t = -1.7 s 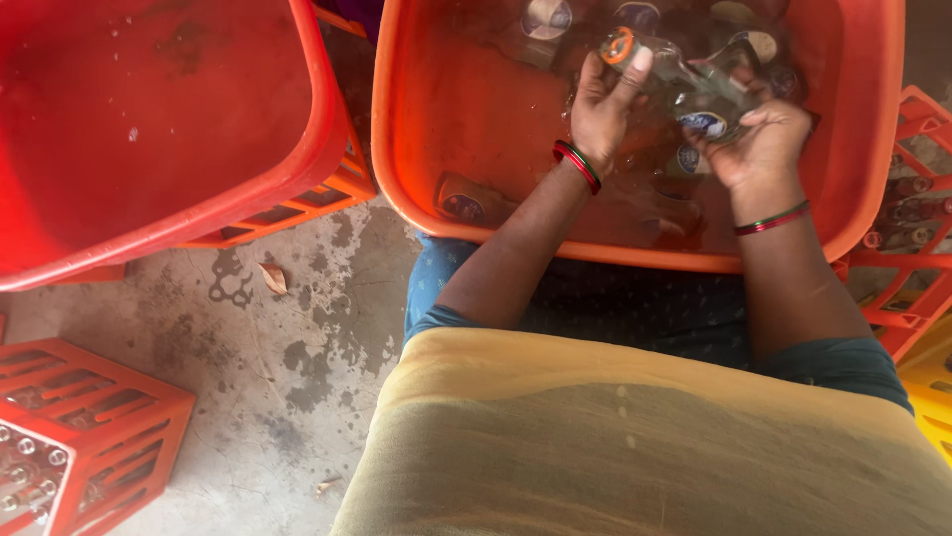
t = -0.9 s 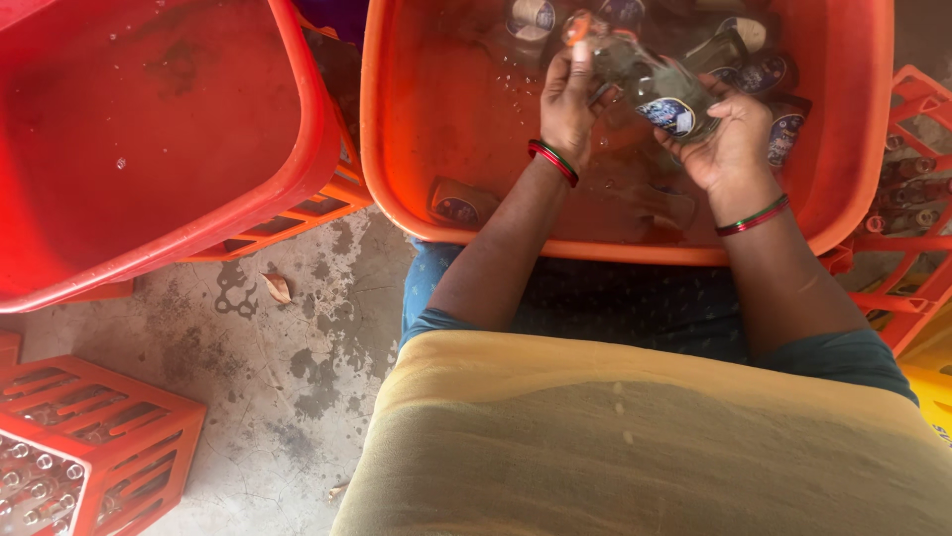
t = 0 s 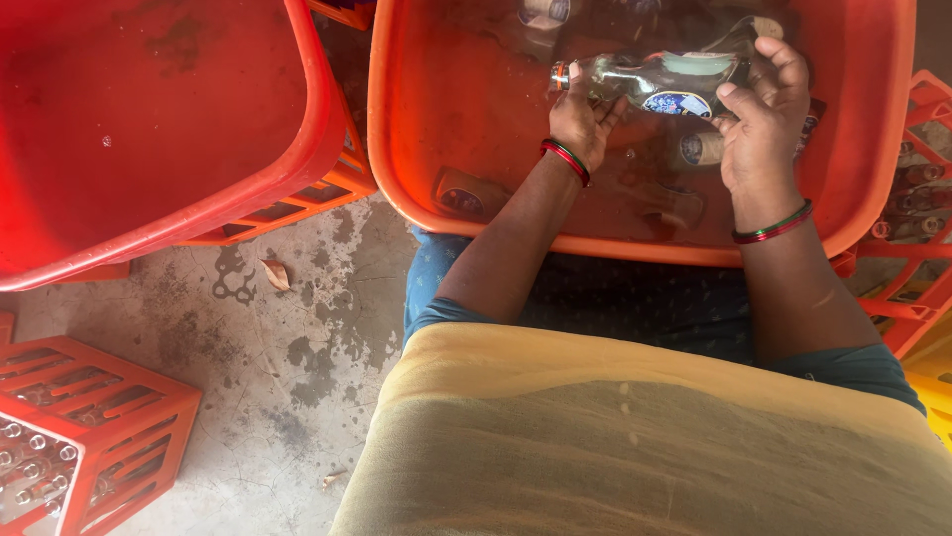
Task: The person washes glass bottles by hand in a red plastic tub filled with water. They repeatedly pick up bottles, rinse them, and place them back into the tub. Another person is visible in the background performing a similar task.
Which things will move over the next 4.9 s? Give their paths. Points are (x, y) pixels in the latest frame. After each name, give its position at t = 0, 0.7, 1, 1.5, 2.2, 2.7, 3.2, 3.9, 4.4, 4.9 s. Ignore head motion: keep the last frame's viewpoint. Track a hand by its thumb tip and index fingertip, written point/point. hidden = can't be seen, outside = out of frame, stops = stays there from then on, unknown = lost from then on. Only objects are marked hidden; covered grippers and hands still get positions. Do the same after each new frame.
clear glass bottle with blue label and orange mouth: (659, 85) (658, 89) (655, 92) (658, 99) (629, 109) (589, 102) (564, 101) (589, 108) (618, 113) (614, 94)
left hand: (578, 65)/(593, 71) (573, 58)/(592, 62) (571, 67)/(592, 78) (573, 72)/(591, 84) (561, 85)/(584, 90) (530, 80)/(556, 83) (503, 85)/(531, 91) (518, 90)/(540, 98) (546, 78)/(587, 85) (552, 69)/(568, 83)
right hand: (726, 90)/(762, 42) (729, 101)/(726, 75) (728, 95)/(736, 62) (730, 100)/(744, 66) (821, 212)/(849, 166) (795, 312)/(814, 277) outside outside/(949, 280) (891, 337)/(879, 300) (882, 394)/(889, 330)

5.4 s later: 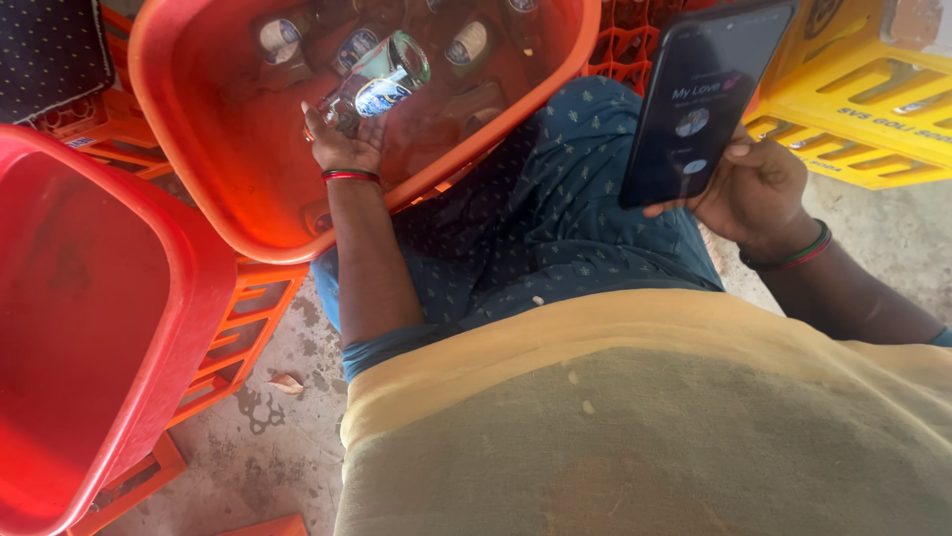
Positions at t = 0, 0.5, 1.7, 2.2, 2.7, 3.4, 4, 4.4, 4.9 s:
clear glass bottle with blue label and orange mouth: (376, 83) (385, 86) (359, 88) (359, 28) (387, 15) (358, 58) outside outside outside
black smartphone: (702, 104) (603, 107) (552, 496) stops
left hand: (301, 104)/(336, 101) (303, 113)/(339, 110) (274, 107)/(325, 108) (317, 88)/(334, 73) (343, 85)/(363, 73) (319, 62)/(299, 30) outside unknown
right hand: (737, 147)/(678, 115) (660, 116)/(594, 157) (334, 146)/(276, 69) outside outside (426, 33)/outside outside outside outside

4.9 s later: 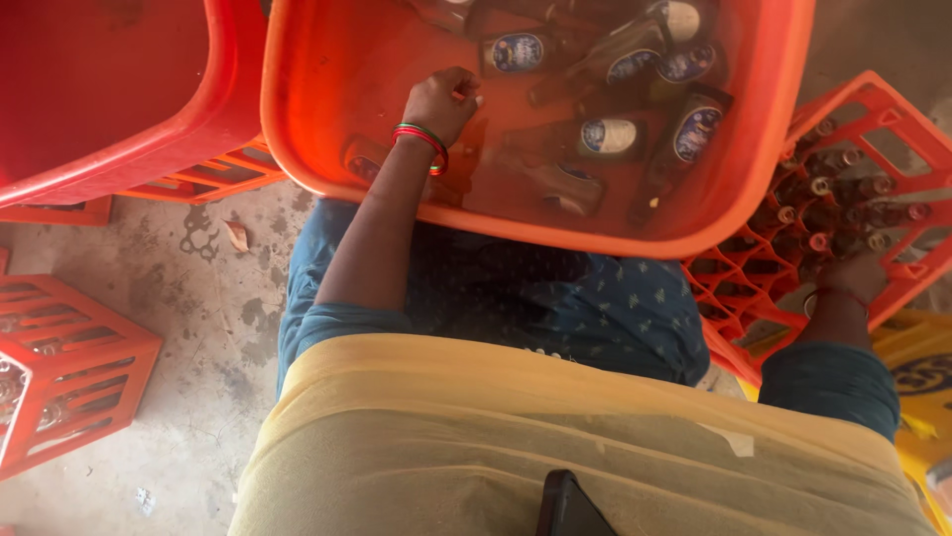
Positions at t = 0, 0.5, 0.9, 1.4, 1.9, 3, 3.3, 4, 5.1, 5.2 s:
clear glass bottle with blue label and orange mouth: (843, 243) (780, 221) hidden hidden hidden hidden hidden hidden hidden hidden
greenish glass bottle with blue and white label: hidden hidden hidden outside outside (561, 77) (565, 65) (578, 50) (589, 58) (594, 61)
left hand: (476, 96)/(470, 81) (477, 120)/(469, 96) (467, 75)/(450, 67) (436, 39)/(440, 35) (442, 25)/(439, 21) (554, 59)/(539, 57) (494, 28)/(481, 36) (497, 29)/(505, 46) (516, 43)/(522, 55) (520, 44)/(532, 54)
right hand: (830, 253)/(835, 267) (832, 115)/(844, 95) (573, 101)/(565, 78) (499, 7)/outside outside (533, 126)/(564, 48) (557, 96)/(586, 51) (621, 22)/(647, 15) (580, 54)/(635, 16) (574, 58)/(631, 16)

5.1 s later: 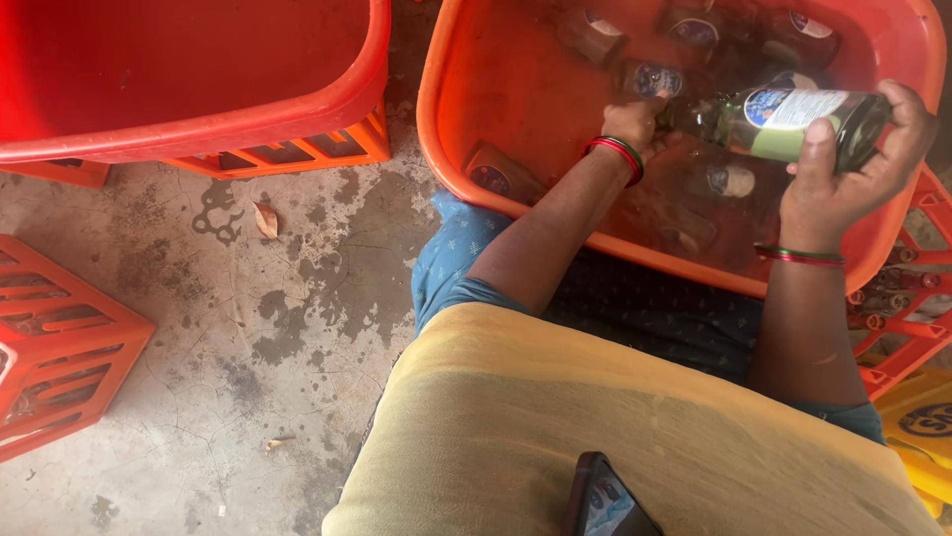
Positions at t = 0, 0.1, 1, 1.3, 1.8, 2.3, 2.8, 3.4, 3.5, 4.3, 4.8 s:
greenish glass bottle with blue and white label: (776, 122) (782, 126) (784, 124) (787, 125) (786, 124) (787, 127) (772, 120) (783, 131) (747, 129) (782, 126) (797, 126)
left hand: (668, 92)/(663, 103) (669, 93)/(675, 103) (669, 97)/(678, 108) (670, 95)/(676, 108) (668, 92)/(678, 104) (669, 92)/(677, 107) (660, 86)/(659, 95) (727, 83)/(716, 57) (698, 74)/(679, 53) (660, 85)/(675, 72) (671, 76)/(669, 67)
right hand: (824, 125)/(882, 97) (820, 128)/(882, 97) (826, 131)/(885, 94) (831, 125)/(888, 91) (828, 130)/(888, 94) (832, 131)/(889, 94) (809, 130)/(864, 93) (832, 130)/(786, 127) (830, 134)/(790, 133) (850, 116)/(817, 115) (853, 114)/(808, 123)

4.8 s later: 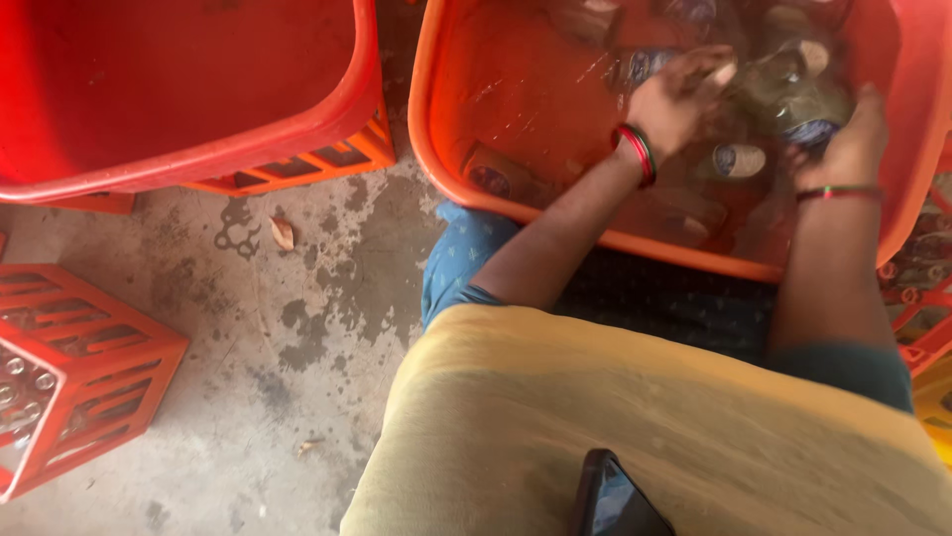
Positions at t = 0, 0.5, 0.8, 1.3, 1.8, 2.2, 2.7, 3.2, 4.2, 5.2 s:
greenish glass bottle with blue and white label: (785, 98) (766, 102) (755, 104) (761, 114) (765, 109) (757, 101) (764, 99) (785, 89) (744, 74) (741, 83)
left hand: (647, 62)/(645, 53) (675, 71)/(661, 62) (660, 65)/(656, 67) (659, 68)/(651, 78) (653, 60)/(642, 76) (667, 57)/(652, 70) (681, 66)/(673, 54) (671, 82)/(664, 82) (638, 25)/(653, 43) (639, 40)/(641, 63)
right hand: (844, 79)/(799, 93) (830, 84)/(793, 96) (826, 85)/(784, 106) (823, 84)/(800, 89) (846, 72)/(817, 90) (863, 70)/(832, 81) (856, 80)/(818, 93) (876, 76)/(832, 80) (835, 75)/(785, 92) (811, 82)/(816, 74)

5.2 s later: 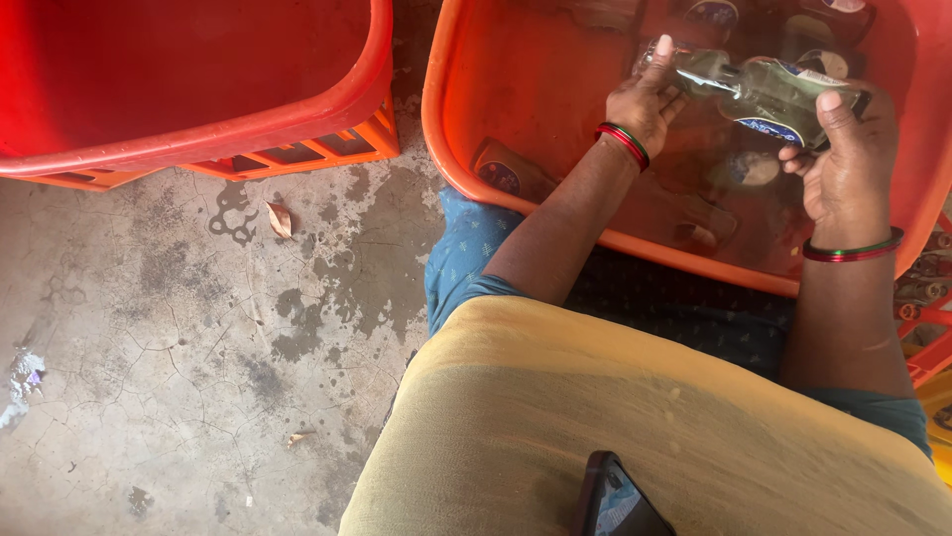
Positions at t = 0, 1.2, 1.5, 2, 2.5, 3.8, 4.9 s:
greenish glass bottle with blue and white label: (762, 95) (769, 94) (769, 94) (788, 96) (794, 92) (734, 85) (752, 86)
left hand: (664, 45)/(660, 69) (677, 54)/(680, 83) (656, 55)/(670, 79) (674, 63)/(683, 82) (681, 61)/(690, 81) (648, 51)/(659, 71) (659, 59)/(670, 71)
right hand: (836, 98)/(838, 91) (859, 92)/(851, 95) (863, 90)/(854, 93) (877, 84)/(870, 92) (884, 87)/(878, 91) (825, 76)/(802, 90) (838, 68)/(824, 88)

